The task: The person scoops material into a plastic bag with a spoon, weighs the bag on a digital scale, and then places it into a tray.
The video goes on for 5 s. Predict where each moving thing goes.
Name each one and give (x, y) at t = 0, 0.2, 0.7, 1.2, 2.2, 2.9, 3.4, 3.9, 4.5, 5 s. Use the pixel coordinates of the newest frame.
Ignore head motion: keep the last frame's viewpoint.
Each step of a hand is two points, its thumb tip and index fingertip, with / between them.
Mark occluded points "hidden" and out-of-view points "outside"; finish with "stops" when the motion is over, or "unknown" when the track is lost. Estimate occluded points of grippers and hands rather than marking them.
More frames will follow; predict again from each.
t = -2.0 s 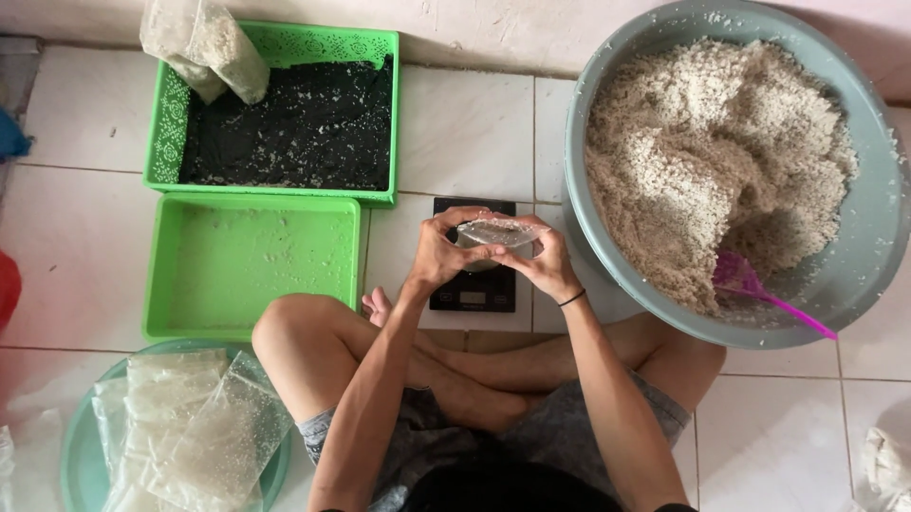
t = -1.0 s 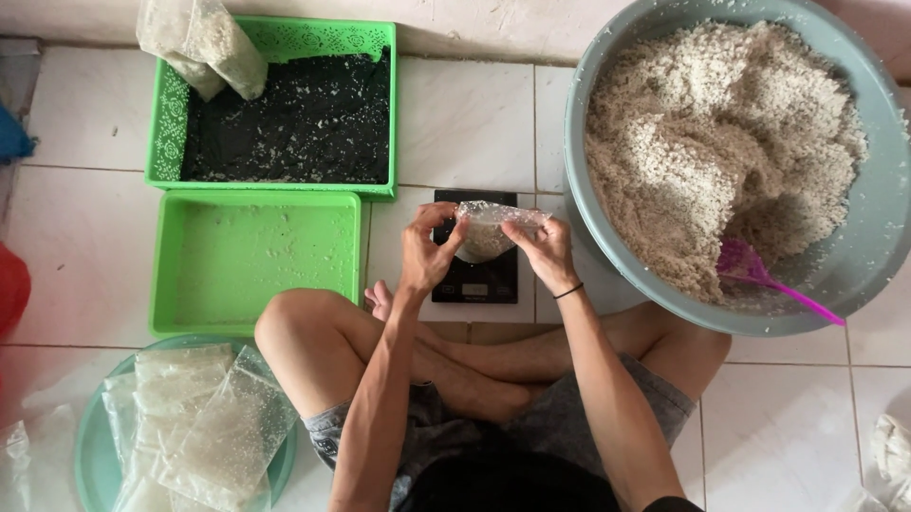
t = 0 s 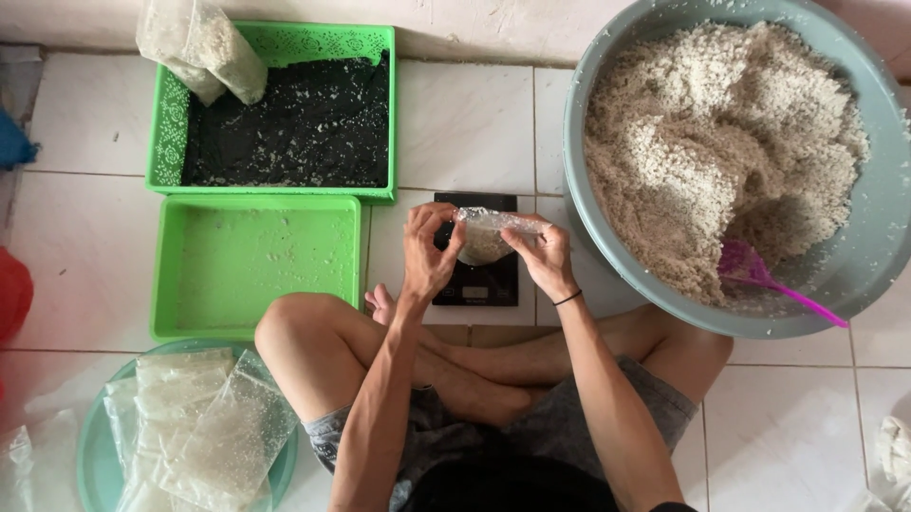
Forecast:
left hand: (460, 221)/(461, 221) (460, 224)/(458, 223) (471, 229)/(464, 227) (477, 232)/(468, 228) stops

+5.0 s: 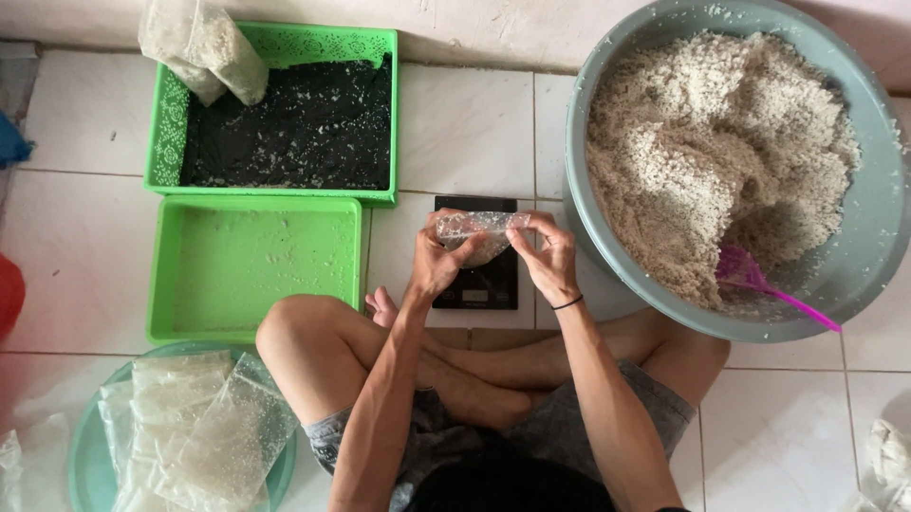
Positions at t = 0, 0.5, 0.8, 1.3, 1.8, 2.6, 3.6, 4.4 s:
clear plastic bag filled with grains: (480, 235) (482, 239) (482, 237) (481, 238) (477, 241) (476, 241) (480, 241) (463, 249)
left hand: (482, 240)/(476, 233) (484, 242)/(474, 235) (485, 243)/(476, 235) (483, 241)/(472, 231) (474, 240)/(465, 236) (462, 237)/(457, 232) (460, 236)/(452, 233) (479, 279)/(447, 207)

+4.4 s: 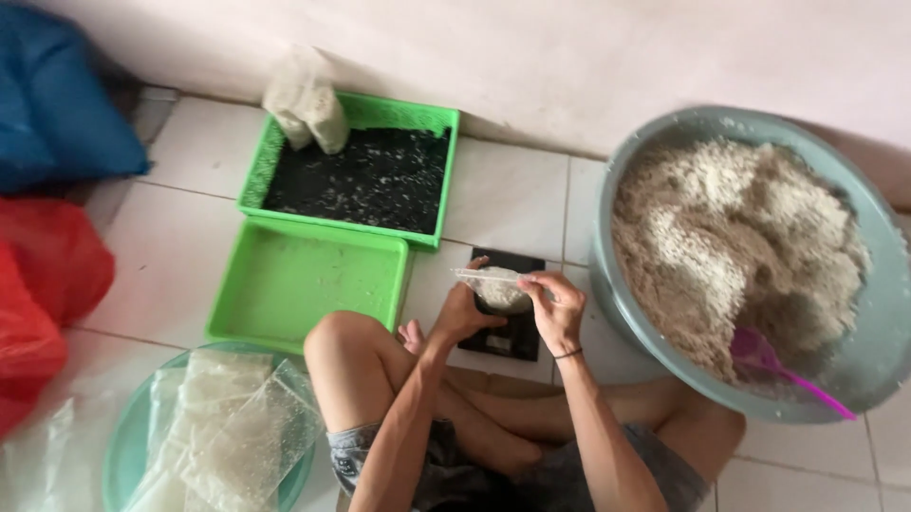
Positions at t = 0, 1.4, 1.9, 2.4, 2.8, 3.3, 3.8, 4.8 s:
clear plastic bag filled with grains: (497, 289) (350, 102) (346, 100) (352, 105) stops
empty clear plastic bag: (251, 438) (251, 438) (251, 438) (251, 438) (251, 438) (290, 429) (234, 332) (521, 302)
left hand: (506, 322)/(485, 255) (373, 128)/(331, 117) (366, 124)/(337, 128) (348, 199)/(347, 185) (258, 420)/(228, 375) (321, 454)/(246, 396) (264, 369)/(133, 333) (537, 351)/(522, 259)

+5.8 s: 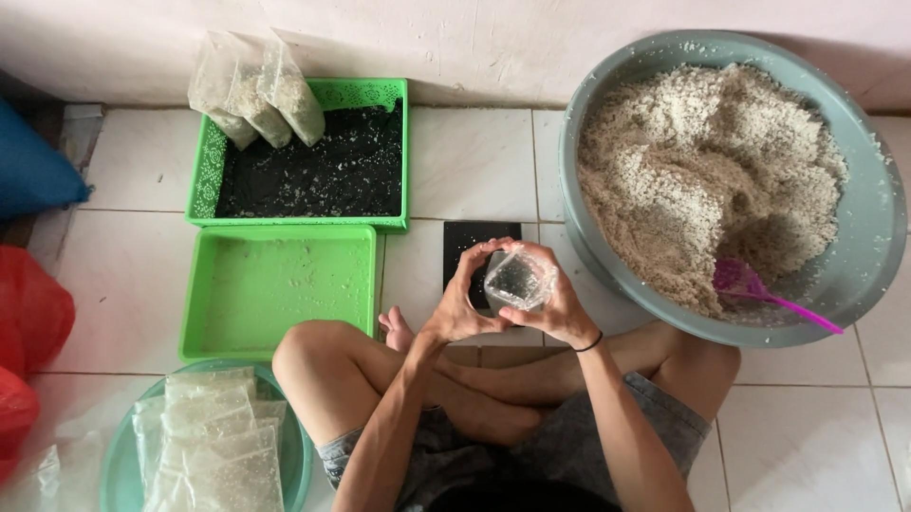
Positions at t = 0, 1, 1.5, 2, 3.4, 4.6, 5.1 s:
empty clear plastic bag: (518, 277) (524, 306) (526, 309) (532, 282) (521, 279) (479, 272) (484, 276)
left hand: (513, 321)/(494, 241) (474, 261)/(486, 268) (478, 269)/(484, 276) (484, 269)/(495, 269) (520, 333)/(501, 242) (492, 312)/(476, 233) (503, 316)/(482, 236)
right hand: (498, 315)/(516, 243) (501, 349)/(531, 268) (510, 355)/(527, 278) (501, 324)/(542, 248) (495, 313)/(534, 241) (511, 299)/(517, 247) (516, 288)/(516, 246)

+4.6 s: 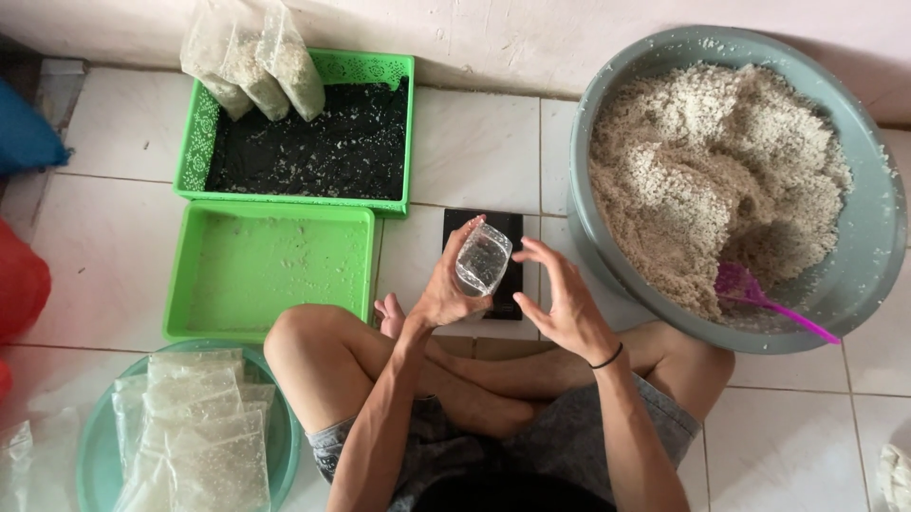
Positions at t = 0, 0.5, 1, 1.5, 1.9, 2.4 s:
empty clear plastic bag: (483, 260) (488, 265) (485, 255) (491, 256) (489, 280) (489, 300)
left hand: (494, 303)/(483, 221) (505, 307)/(489, 223) (519, 314)/(455, 212) (518, 298)/(468, 224) (500, 332)/(501, 239) (482, 351)/(507, 240)
right hand: (516, 290)/(526, 238) (522, 279)/(525, 236) (516, 283)/(509, 258) (533, 266)/(533, 248) (526, 263)/(523, 251) (519, 269)/(516, 258)

